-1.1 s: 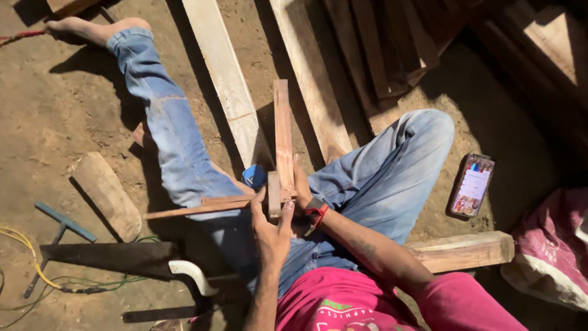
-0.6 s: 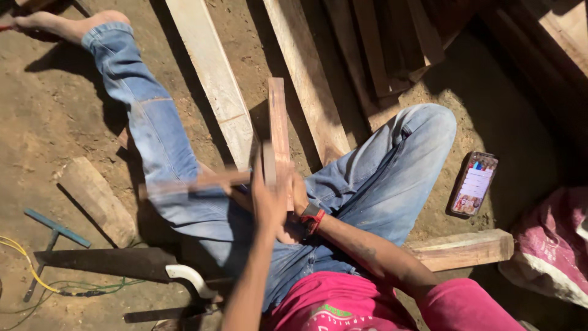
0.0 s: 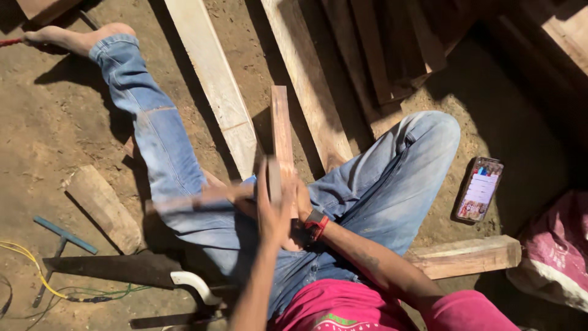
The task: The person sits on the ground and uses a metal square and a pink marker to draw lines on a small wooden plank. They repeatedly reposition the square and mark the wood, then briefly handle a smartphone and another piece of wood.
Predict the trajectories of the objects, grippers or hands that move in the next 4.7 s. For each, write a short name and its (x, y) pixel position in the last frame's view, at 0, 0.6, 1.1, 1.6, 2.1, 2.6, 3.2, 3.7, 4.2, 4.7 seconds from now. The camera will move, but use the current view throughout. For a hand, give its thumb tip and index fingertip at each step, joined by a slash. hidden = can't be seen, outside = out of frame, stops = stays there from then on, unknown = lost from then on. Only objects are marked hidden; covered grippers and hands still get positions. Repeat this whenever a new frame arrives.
wooden marking gauge: (239, 192) (241, 213) (241, 231) (222, 174) (212, 184) (211, 172) (196, 115) (195, 112) (196, 106) (198, 135)
small reddish wooden plank: (284, 153) (284, 152) (284, 152) (273, 155) (265, 163) (268, 165) (266, 164) (267, 164) stops
left hand: (294, 180)/(265, 153) (293, 204)/(268, 179) (292, 226)/(267, 200) (265, 165)/(241, 146) (266, 155)/(232, 139) (265, 141)/(231, 123) (243, 87)/(208, 69) (242, 76)/(207, 56) (249, 89)/(219, 72) (250, 102)/(218, 82)
right hand: (273, 166)/(262, 162) (286, 163)/(268, 158) (288, 154)/(269, 158) (283, 156)/(259, 161) (270, 169)/(252, 167) (273, 165)/(253, 172) (271, 158)/(252, 178) (275, 164)/(252, 174) (271, 158)/(252, 177) (276, 163)/(254, 171)

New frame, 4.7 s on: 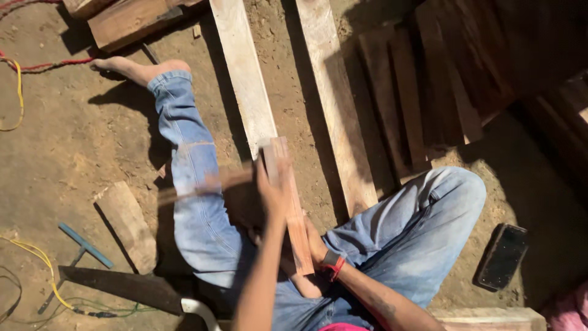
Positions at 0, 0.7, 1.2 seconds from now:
wooden marking gauge: (235, 177) (226, 156) (238, 236)
left hand: (288, 151)/(261, 130) (272, 134)/(241, 129) (296, 209)/(263, 190)

